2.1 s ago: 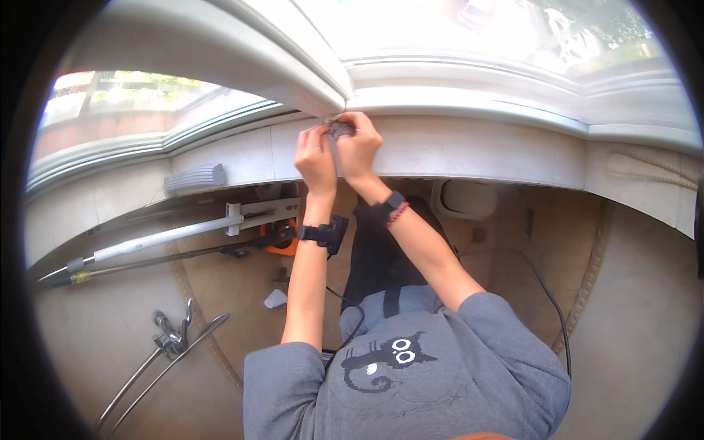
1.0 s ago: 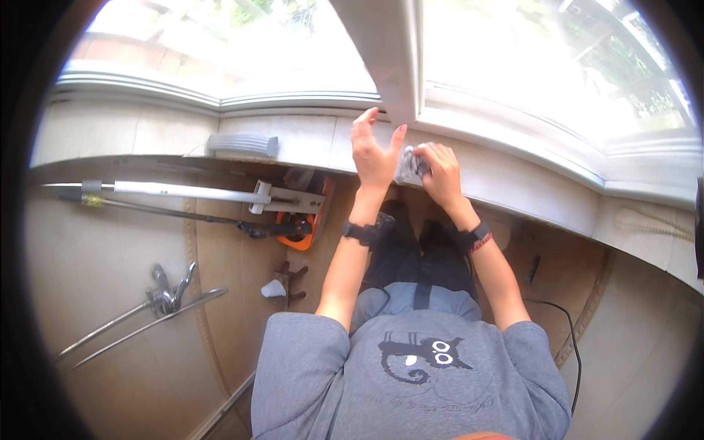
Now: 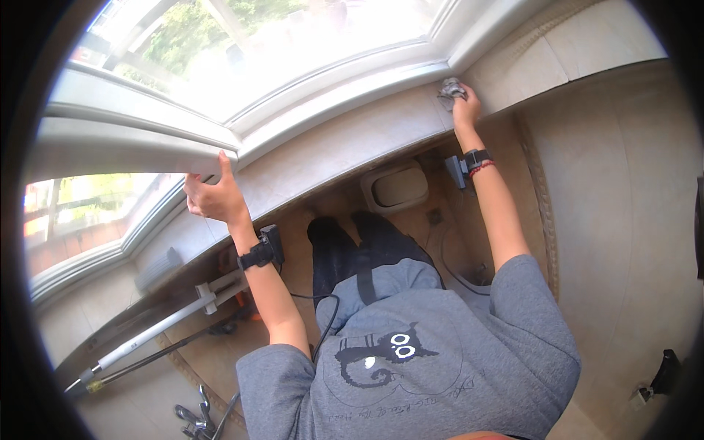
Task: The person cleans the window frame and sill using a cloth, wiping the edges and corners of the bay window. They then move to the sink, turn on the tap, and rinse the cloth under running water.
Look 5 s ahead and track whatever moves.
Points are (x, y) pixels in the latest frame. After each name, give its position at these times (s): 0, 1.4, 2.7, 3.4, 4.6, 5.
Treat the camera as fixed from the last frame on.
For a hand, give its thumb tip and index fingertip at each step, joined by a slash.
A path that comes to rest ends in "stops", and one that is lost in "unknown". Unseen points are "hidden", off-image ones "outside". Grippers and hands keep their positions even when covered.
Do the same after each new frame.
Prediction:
crumpled grey cloth: (450, 92) (192, 243) (115, 280) (107, 279) (104, 266) (106, 296)
left hand: (222, 154)/(195, 167) (170, 261)/(163, 257) (113, 280)/(100, 272) (109, 282)/(87, 278) (108, 276)/(86, 273) (106, 299)/(88, 292)
right hand: (458, 91)/(459, 82) (185, 240)/(183, 237) (81, 267)/(76, 272) unknown

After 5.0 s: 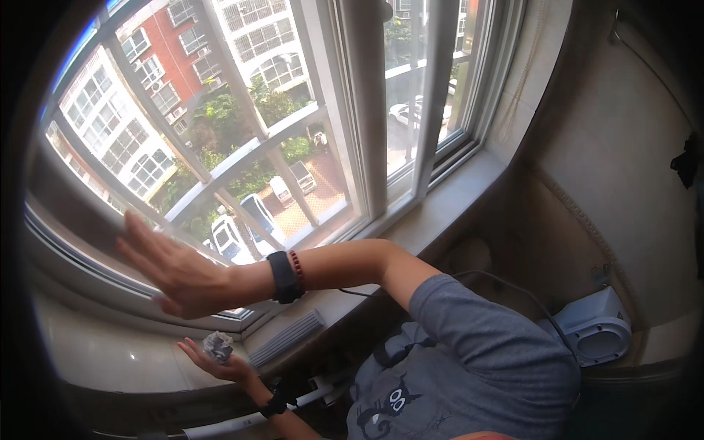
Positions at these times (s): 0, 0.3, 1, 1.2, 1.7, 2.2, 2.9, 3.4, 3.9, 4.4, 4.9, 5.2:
crumpled grey cloth: (218, 346) (215, 339) (210, 319) (221, 300) (304, 255) (406, 175) (500, 91) outside hidden hidden hidden hidden
sliding glass window sash: (242, 121) (218, 137) (258, 65) (270, 55) (259, 38) (410, 28) stops
left hand: (219, 350)/(186, 338) (200, 330)/(179, 328) (212, 325)/(173, 330) (224, 306)/(200, 306) (308, 252)/(305, 247) (404, 166)/(392, 158) (493, 87)/(483, 77) outside outside outside outside (489, 29)/(496, 25)
right hand: (163, 298)/(125, 241) (233, 331)/(199, 329) (435, 147)/(430, 140) (386, 179)/(388, 162) (369, 188)/(378, 173) (412, 153)/(395, 134) (502, 90)/(496, 78) outside outside outside outside (482, 34)/(495, 24)

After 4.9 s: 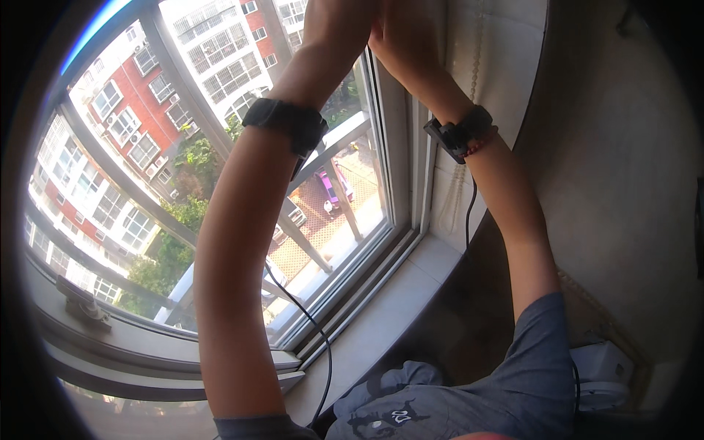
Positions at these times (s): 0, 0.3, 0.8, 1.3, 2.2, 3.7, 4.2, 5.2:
left hand: outside (381, 70)/(391, 57) (377, 50)/(385, 44) outside (379, 131)/(383, 125) (380, 194)/(388, 189) (379, 150)/(383, 150) (387, 227)/(389, 223)
right hand: outside (374, 83)/(390, 54) (372, 65)/(388, 41) outside (374, 136)/(389, 115) (374, 183)/(388, 164) (372, 163)/(387, 143) (377, 232)/(391, 213)

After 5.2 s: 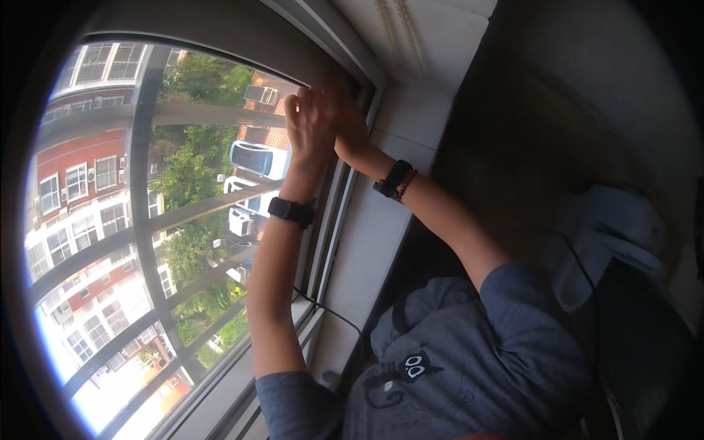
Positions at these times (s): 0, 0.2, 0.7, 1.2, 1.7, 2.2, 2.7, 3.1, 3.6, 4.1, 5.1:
crumpled grey cloth: hidden hidden hidden (261, 73) (278, 140) (293, 188) (305, 219) (310, 217) (304, 258) (296, 286) (295, 288)
left hand: (323, 104)/(323, 98) (332, 106)/(332, 103) (300, 87)/(304, 84) (254, 64)/(255, 67) (347, 93)/(341, 85) (337, 125)/(327, 134) (314, 239)/(314, 242) (320, 236)/(316, 239) (318, 262)/(311, 267) (318, 284)/(312, 286) (322, 285)/(295, 294)
right hand: (317, 112)/(323, 79) (328, 116)/(332, 85) (290, 95)/(297, 59) (269, 80)/(264, 42) (328, 104)/(331, 75) (333, 162)/(328, 135) (316, 228)/(302, 214) (320, 220)/(306, 210) (312, 255)/(299, 256) (311, 289)/(296, 292) (313, 287)/(295, 293)

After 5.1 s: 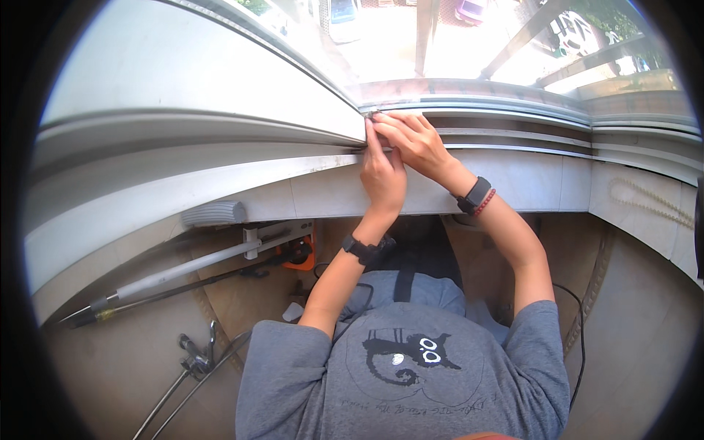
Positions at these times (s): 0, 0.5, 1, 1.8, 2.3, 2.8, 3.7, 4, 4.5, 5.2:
crumpled grey cloth: (375, 117) (368, 112) (416, 110) (378, 112) (399, 111) (408, 111) (388, 117) (421, 130) (432, 155) (454, 157)
left hand: (390, 148)/(367, 120) (389, 144)/(376, 125) (439, 141)/(435, 127) (402, 144)/(396, 129) (418, 146)/(416, 126) (427, 146)/(425, 126) (402, 153)/(402, 129) (412, 164)/(430, 144) (422, 189)/(429, 191) (431, 153)/(418, 152)
right hand: (388, 139)/(378, 121) (377, 138)/(365, 123) (430, 136)/(416, 116) (390, 135)/(376, 117) (412, 135)/(398, 116) (420, 136)/(410, 116) (400, 136)/(391, 119) (448, 148)/(447, 130) (462, 147)/(433, 141) (459, 161)/(455, 148)

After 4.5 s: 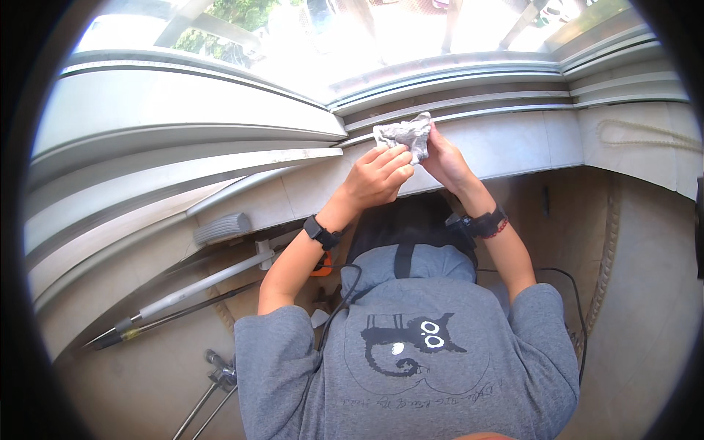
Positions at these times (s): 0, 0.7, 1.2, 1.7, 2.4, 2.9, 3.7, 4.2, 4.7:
crumpled grey cloth: (404, 135) (424, 132) (450, 123) (570, 92) (574, 83) (506, 80) (407, 115) (500, 65) (542, 35)
left hand: (400, 169)/(405, 169) (401, 133)/(389, 135) (443, 121)/(450, 131) (544, 93)/(548, 99) (527, 83)/(525, 85) (489, 86)/(500, 89) (398, 115)/(399, 110) (563, 96)/(565, 84) (576, 50)/(590, 43)
right hand: (432, 122)/(404, 123) (430, 135)/(425, 124) (460, 121)/(454, 115) (569, 86)/(576, 92) (571, 79)/(577, 83) (499, 78)/(505, 80) (426, 115)/(425, 108) (619, 43)/(633, 51) (602, 29)/(627, 42)

